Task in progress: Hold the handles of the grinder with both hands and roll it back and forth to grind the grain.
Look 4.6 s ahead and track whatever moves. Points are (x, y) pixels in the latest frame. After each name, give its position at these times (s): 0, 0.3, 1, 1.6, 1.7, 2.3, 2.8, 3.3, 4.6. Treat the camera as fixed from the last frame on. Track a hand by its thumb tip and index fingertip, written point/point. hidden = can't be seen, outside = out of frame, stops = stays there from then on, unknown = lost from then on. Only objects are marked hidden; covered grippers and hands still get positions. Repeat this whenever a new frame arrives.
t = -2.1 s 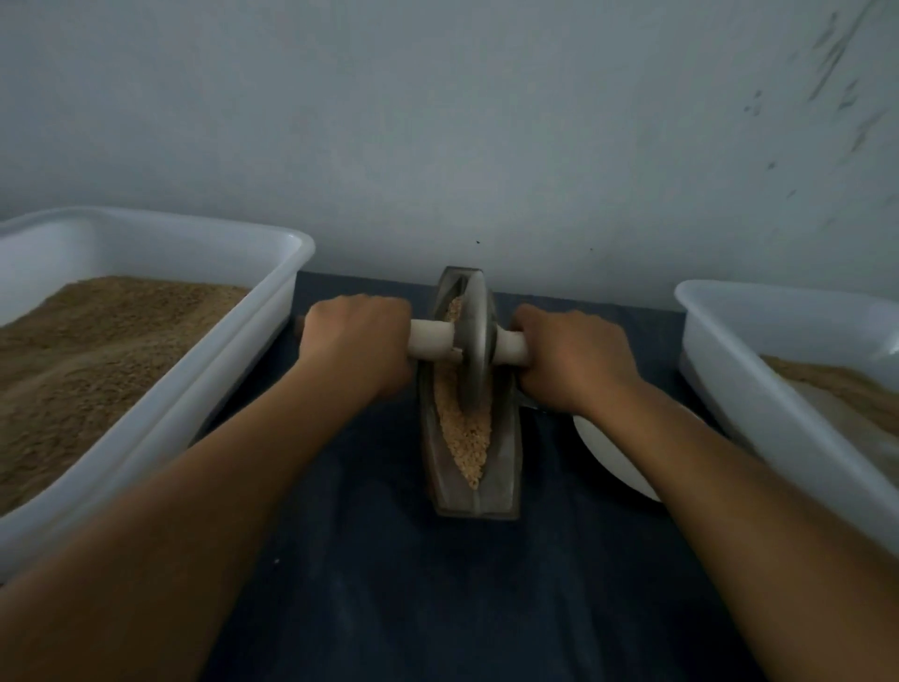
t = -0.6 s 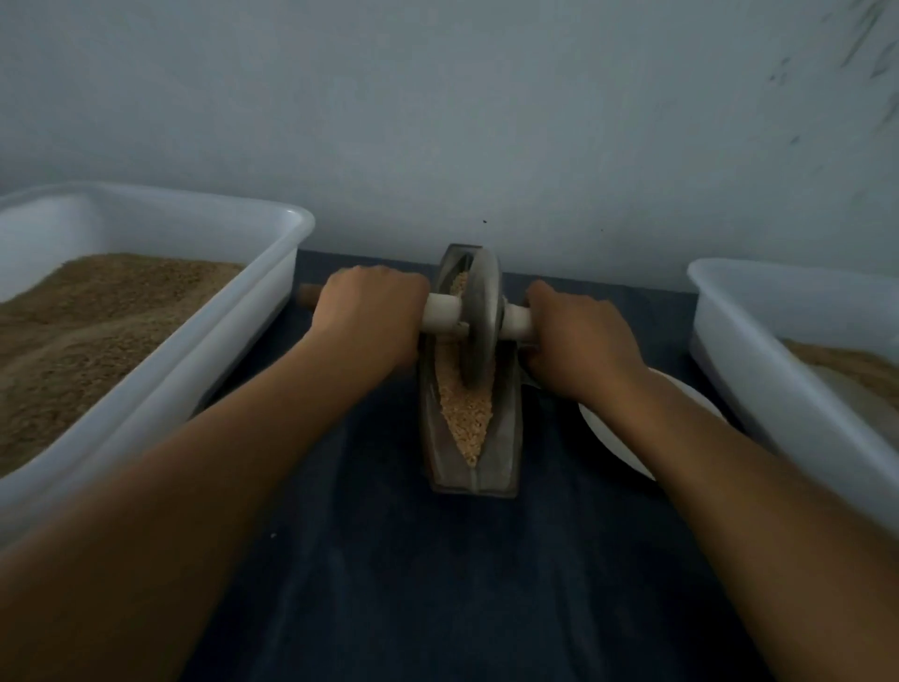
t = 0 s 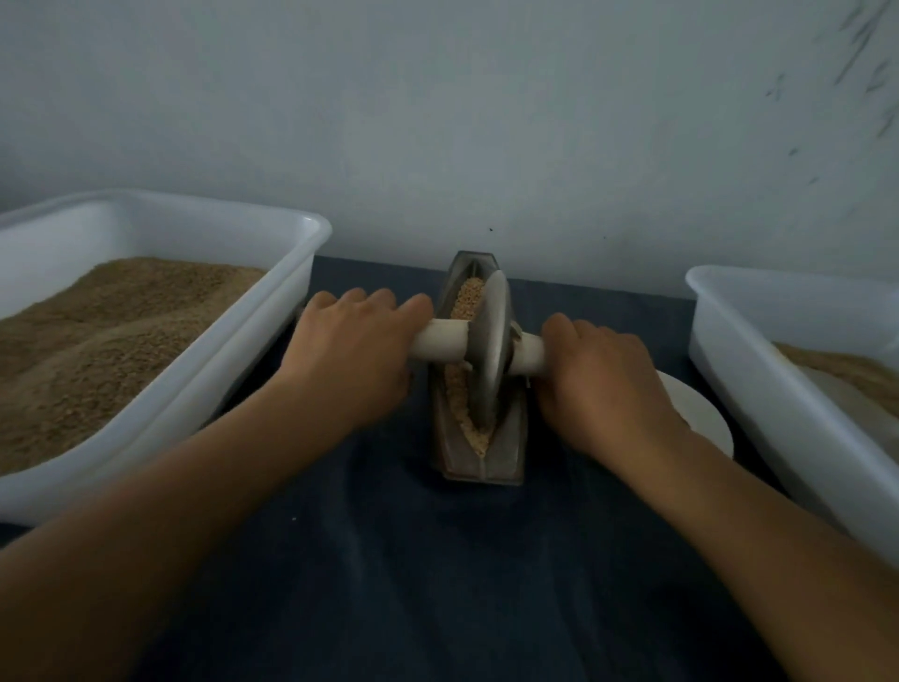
metal grinding wheel with two handles: (490, 347) (482, 307) (485, 331) (485, 332) (483, 317) (487, 308) (485, 351) (490, 318) (493, 348)
left hand: (416, 371)/(421, 324) (414, 328)/(409, 286) (419, 356)/(413, 317) (417, 365)/(419, 306) (417, 352)/(422, 290) (419, 321)/(415, 287) (410, 379)/(403, 336) (420, 342)/(426, 288) (417, 380)/(418, 329)
right hand: (540, 372)/(558, 357) (526, 323)/(535, 303) (533, 358)/(535, 335) (541, 359)/(542, 338) (533, 338)/(537, 318) (531, 325)/(534, 311) (554, 371)/(553, 349) (532, 339)/(545, 325) (556, 378)/(567, 364)

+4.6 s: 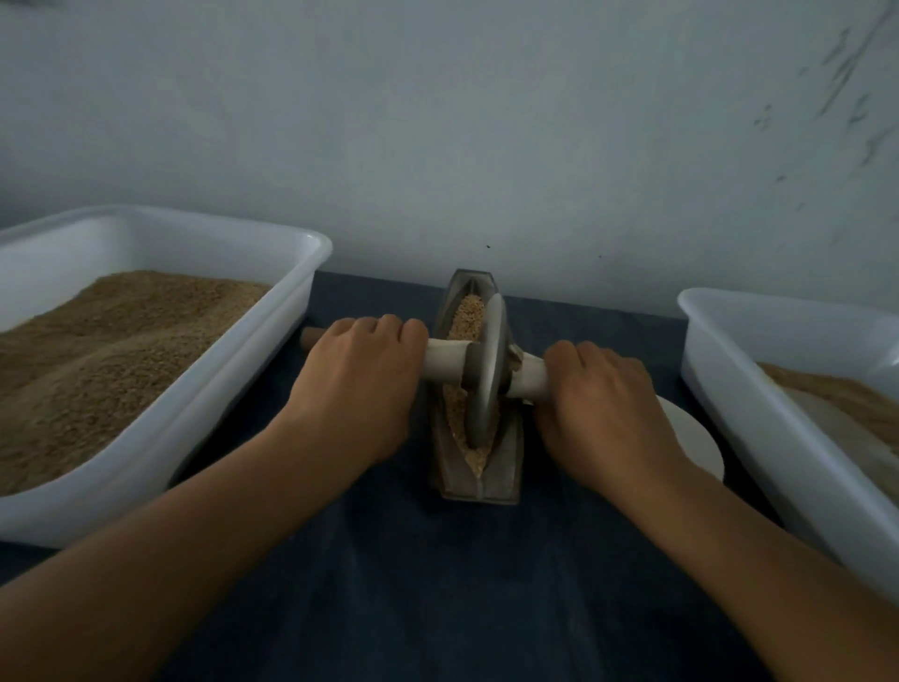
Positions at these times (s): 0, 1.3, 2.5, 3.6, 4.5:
metal grinding wheel with two handles: (489, 368) (481, 368) (483, 336) (488, 312) (487, 372)
left hand: (414, 399)/(416, 349) (412, 389)/(409, 356) (422, 367)/(422, 324) (421, 313)/(427, 287) (412, 390)/(429, 328)
right hand: (551, 398)/(561, 385) (545, 393)/(551, 378) (525, 360)/(533, 343) (519, 335)/(528, 318) (548, 413)/(545, 373)

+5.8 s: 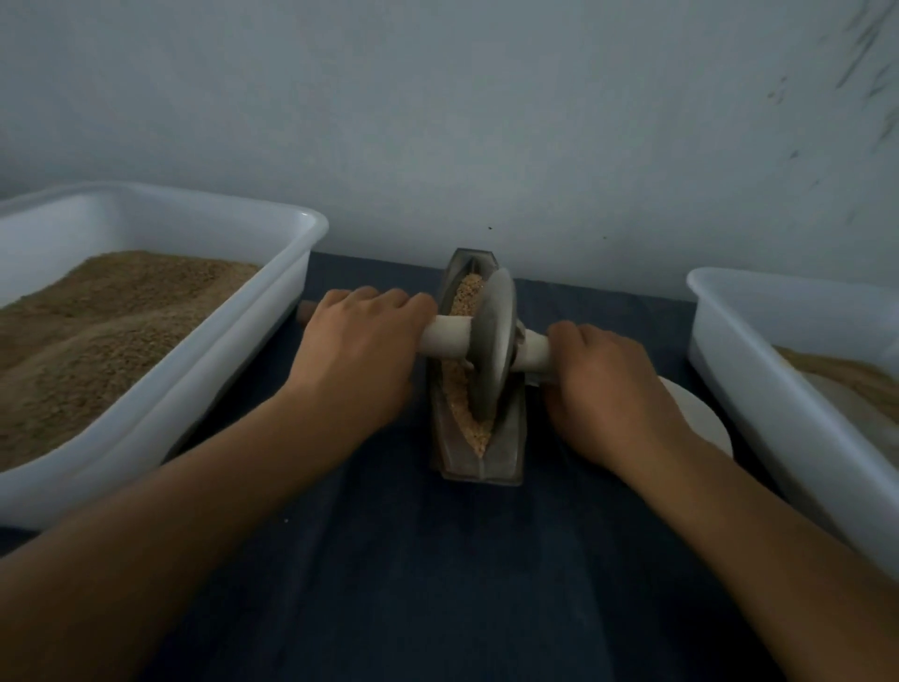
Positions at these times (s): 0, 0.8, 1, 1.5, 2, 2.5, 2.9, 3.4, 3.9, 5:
metal grinding wheel with two handles: (493, 343) (486, 297) (486, 292) (483, 332) (478, 345) (488, 299) (483, 314) (480, 351) (488, 304) (488, 350)
left hand: (412, 359)/(426, 320) (414, 304)/(418, 275) (418, 303)/(419, 272) (411, 366)/(411, 324) (403, 390)/(402, 340) (416, 306)/(418, 276) (408, 327)/(408, 292) (394, 393)/(397, 339) (409, 298)/(416, 274) (410, 357)/(411, 326)
right hand: (554, 380)/(561, 363) (528, 316)/(529, 301) (521, 309)/(527, 297) (531, 354)/(544, 340) (541, 363)/(547, 349) (526, 314)/(532, 299) (527, 330)/(530, 322) (548, 382)/(552, 356) (532, 330)/(526, 305) (549, 376)/(556, 363)

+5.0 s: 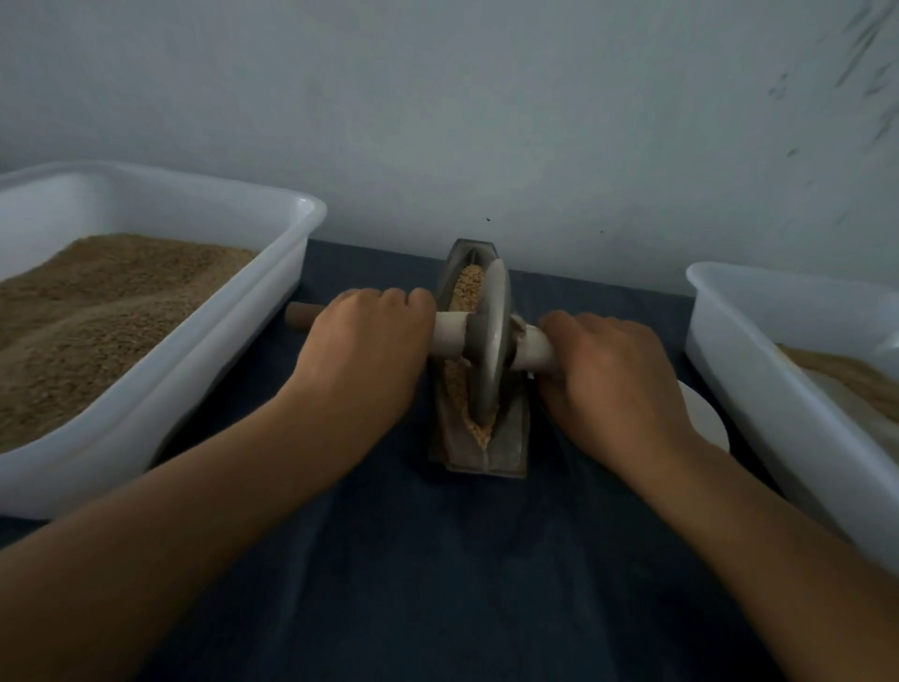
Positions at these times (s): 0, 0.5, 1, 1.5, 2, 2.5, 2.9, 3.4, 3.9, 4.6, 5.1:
metal grinding wheel with two handles: (490, 340) (484, 290) (484, 308) (494, 343) (489, 286) (483, 312) (497, 344) (485, 296) (480, 298) (493, 344) (486, 311)
left hand: (411, 347)/(413, 315) (420, 287)/(425, 260) (415, 309)/(414, 286) (411, 367)/(425, 322) (420, 288)/(425, 261) (418, 327)/(419, 298) (421, 359)/(424, 323) (425, 308)/(430, 266) (412, 317)/(415, 277) (408, 356)/(416, 321) (419, 324)/(421, 289)
right hand: (551, 368)/(558, 355) (523, 303)/(527, 282) (528, 329)/(539, 318) (544, 374)/(550, 357) (519, 304)/(528, 292) (530, 331)/(538, 324) (549, 379)/(557, 361) (521, 311)/(526, 290) (522, 312)/(532, 299) (555, 370)/(559, 342) (528, 330)/(539, 311)

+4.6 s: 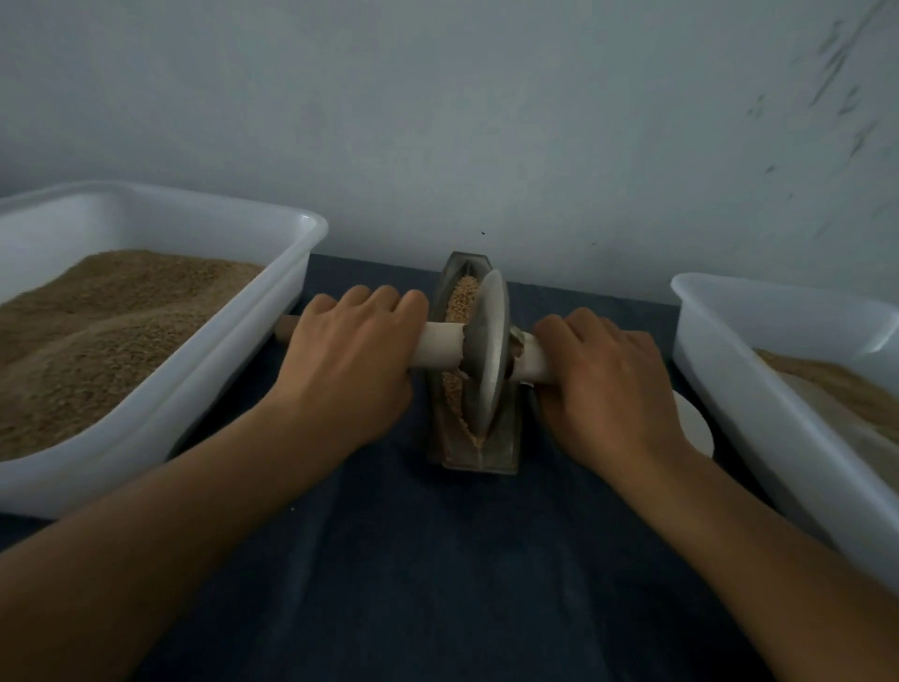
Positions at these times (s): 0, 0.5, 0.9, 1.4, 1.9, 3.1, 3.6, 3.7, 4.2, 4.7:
metal grinding wheel with two handles: (487, 352) (481, 320) (479, 300) (479, 339) (479, 330) (478, 346) (480, 311) (478, 304) (478, 325) (483, 345)
left hand: (407, 364)/(414, 330) (416, 334)/(418, 300) (418, 306)/(415, 280) (412, 350)/(405, 325) (394, 342)/(386, 313) (390, 358)/(382, 332) (403, 317)/(407, 285) (404, 308)/(407, 280) (398, 340)/(399, 307) (405, 372)/(400, 317)
right hand: (546, 376)/(549, 349) (521, 339)/(531, 320) (512, 316)/(514, 286) (532, 357)/(535, 337) (526, 349)/(535, 330) (534, 373)/(540, 339) (518, 327)/(526, 312) (513, 316)/(519, 301) (527, 342)/(530, 327) (530, 382)/(538, 341)

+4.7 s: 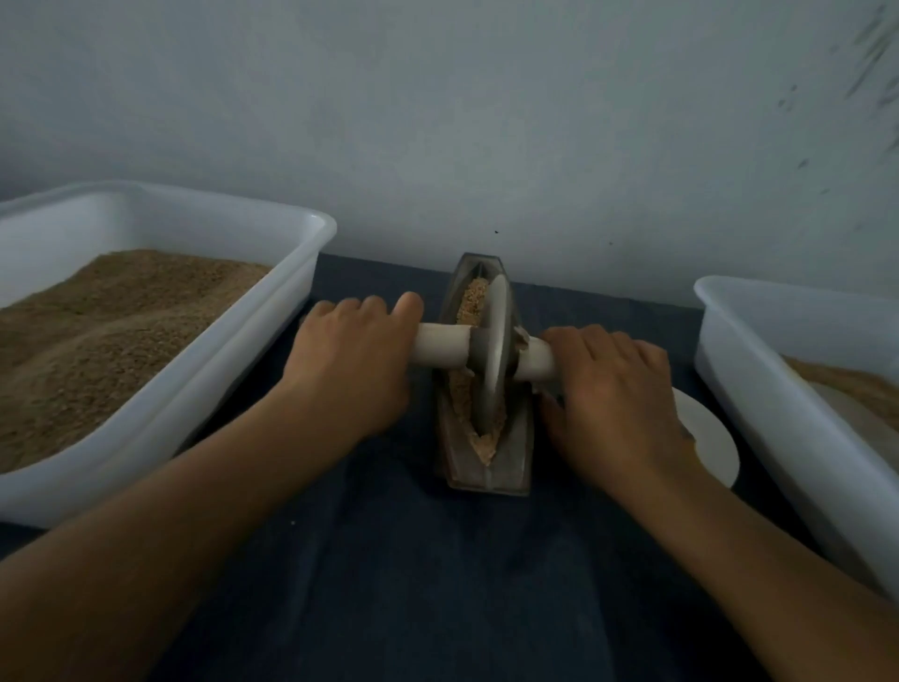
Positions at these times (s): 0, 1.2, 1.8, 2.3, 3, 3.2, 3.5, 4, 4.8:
metal grinding wheel with two handles: (493, 352) (493, 351) (496, 313) (495, 316) (494, 346) (493, 320) (494, 301) (492, 340) (487, 306)
left hand: (412, 378)/(408, 322) (413, 368)/(400, 334) (417, 313)/(418, 277) (421, 318)/(418, 286) (415, 362)/(411, 322) (422, 323)/(424, 279) (419, 301)/(422, 269) (418, 348)/(415, 319) (415, 317)/(411, 296)
right hand: (543, 391)/(551, 348) (548, 385)/(554, 351) (530, 331)/(542, 318) (524, 333)/(536, 315) (540, 376)/(544, 345) (528, 343)/(538, 322) (525, 323)/(530, 310) (535, 369)/(541, 340) (526, 322)/(531, 301)

